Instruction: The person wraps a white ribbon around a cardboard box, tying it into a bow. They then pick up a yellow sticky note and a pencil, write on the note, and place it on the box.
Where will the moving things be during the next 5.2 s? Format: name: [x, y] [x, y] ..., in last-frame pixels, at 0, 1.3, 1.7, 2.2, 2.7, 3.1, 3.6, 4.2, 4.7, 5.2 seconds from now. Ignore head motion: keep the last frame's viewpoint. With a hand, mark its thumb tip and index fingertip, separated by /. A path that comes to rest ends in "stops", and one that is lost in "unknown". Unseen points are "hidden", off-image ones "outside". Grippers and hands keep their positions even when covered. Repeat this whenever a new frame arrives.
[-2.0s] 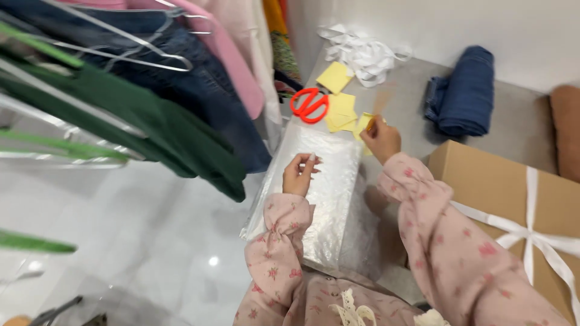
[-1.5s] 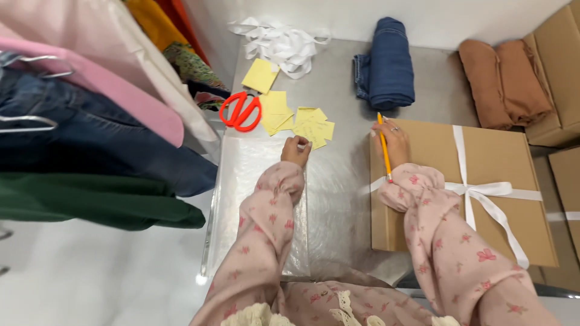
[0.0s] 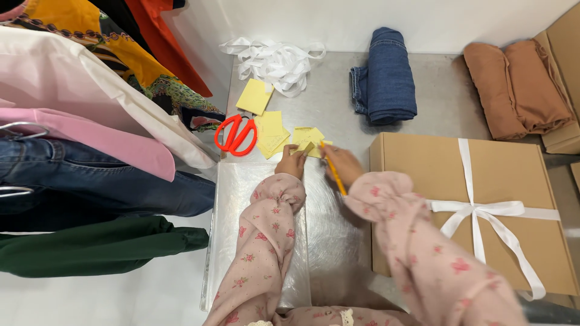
orange-yellow pencil: [333, 169] [372, 194] [475, 226] [562, 237] [556, 224] [555, 223] outside [578, 228] [562, 225] [564, 224]
yellow sticky note: [305, 145] [331, 198] [470, 229] [506, 221] outside outside outside outside outside outside
left hand: [307, 154]/[306, 155] [317, 194]/[321, 190] [393, 199]/[383, 186] [443, 203]/[447, 195] [490, 210]/[467, 180] [498, 213]/[496, 198] [499, 212]/[496, 203] [490, 201]/[481, 195] [497, 207]/[487, 196] [489, 206]/[478, 200]
right hand: [328, 169]/[323, 157] [337, 182]/[348, 174] [435, 198]/[450, 196] [521, 219]/[527, 208] [515, 204]/[529, 194] [514, 210]/[532, 198] [538, 211]/[555, 198] [542, 201]/[549, 196] [518, 213]/[533, 199] [523, 210]/[536, 198]

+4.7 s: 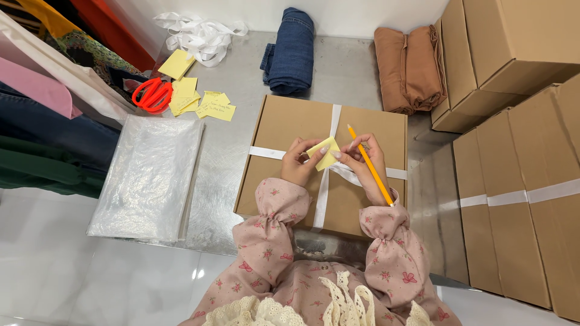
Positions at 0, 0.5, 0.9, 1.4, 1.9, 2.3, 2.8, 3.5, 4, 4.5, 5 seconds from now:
orange-yellow pencil: [371, 166] [372, 165] [372, 165] [377, 164] [373, 165] [372, 167] [381, 169] [327, 183] [322, 176] [321, 185] [316, 185]
yellow sticky note: [325, 154] [325, 156] [333, 161] [339, 158] [338, 159] [338, 158] [318, 161] [286, 181] [277, 162] [291, 167] [293, 173]
left hand: [324, 150]/[320, 141] [323, 150]/[320, 148] [332, 155]/[328, 151] [329, 150]/[327, 147] [330, 151]/[330, 149] [330, 148]/[329, 147] [311, 152]/[310, 154] [276, 171]/[277, 173] [272, 161]/[274, 161] [284, 165]/[287, 165] [285, 169]/[287, 169]
right hand: [336, 153]/[353, 144] [339, 150]/[355, 143] [341, 146]/[357, 142] [347, 143]/[363, 140] [343, 147]/[358, 143] [342, 147]/[362, 144] [360, 143]/[371, 145] [295, 168]/[310, 165] [290, 162]/[307, 155] [299, 166]/[315, 165] [297, 166]/[314, 166]

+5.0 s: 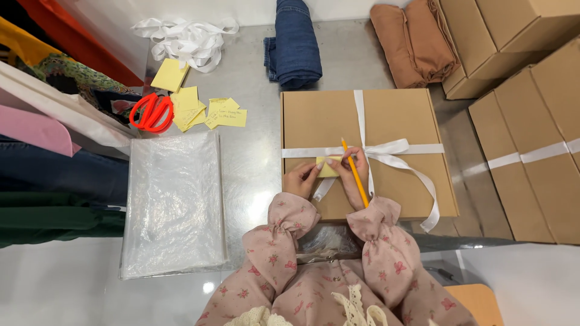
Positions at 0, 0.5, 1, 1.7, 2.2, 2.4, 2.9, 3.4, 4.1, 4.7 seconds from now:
orange-yellow pencil: [355, 174] [368, 170] [364, 173] [359, 176] [355, 176] [355, 174] [375, 174] [351, 174] [328, 152] [359, 152]
yellow sticky note: [329, 167] [321, 160] [327, 160] [323, 165] [321, 162] [321, 164] [323, 166] [309, 171] [309, 172] [306, 177]
left hand: [321, 164]/[321, 164] [312, 159]/[316, 158] [309, 155]/[311, 148] [303, 154]/[312, 159] [310, 161]/[304, 156] [311, 163]/[305, 160] [313, 164]/[306, 159] [306, 171]/[297, 166] [307, 173]/[298, 173] [301, 173]/[290, 181]
right hand: [332, 159]/[348, 155] [354, 147]/[361, 150] [342, 156]/[357, 155] [336, 161]/[349, 159] [332, 162]/[346, 157] [331, 161]/[346, 155] [366, 146]/[364, 152] [314, 149]/[309, 154] [343, 135]/[342, 123] [316, 158]/[327, 162]

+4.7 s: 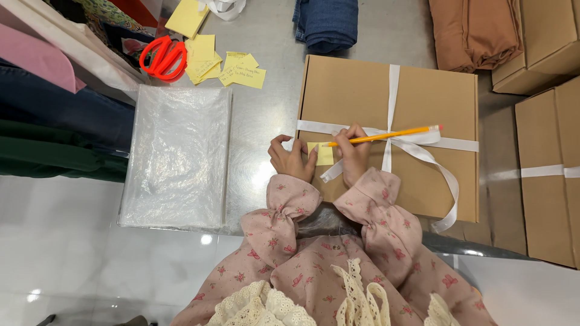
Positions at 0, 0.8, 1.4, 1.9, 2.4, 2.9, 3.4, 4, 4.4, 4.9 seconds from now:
orange-yellow pencil: [384, 136] [360, 131] [362, 145] stops
right hand: [335, 135]/[347, 141] [312, 131]/[321, 141] [317, 141]/[323, 148] [311, 134]/[319, 151] [314, 138]/[322, 150] [313, 138]/[321, 150] [315, 139]/[322, 151] stops

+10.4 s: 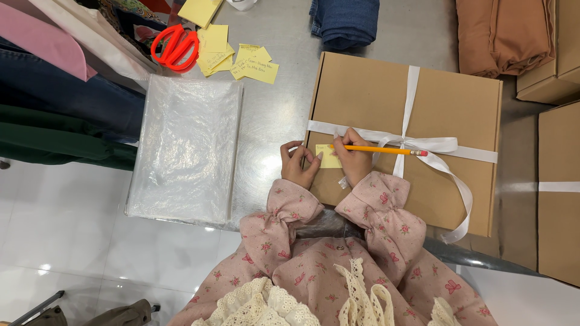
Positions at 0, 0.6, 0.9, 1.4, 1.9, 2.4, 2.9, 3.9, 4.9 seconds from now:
orange-yellow pencil: [378, 149] [377, 150] [380, 147] [383, 147] [381, 146] [382, 149] [397, 151] [366, 149] [371, 146]
right hand: [337, 138]/[341, 149] [336, 137]/[340, 150] [339, 137]/[343, 150] [341, 138]/[344, 149] [342, 140]/[347, 150] [345, 138]/[348, 149] [352, 137]/[357, 149] [325, 142]/[332, 153] [331, 141]/[338, 152]

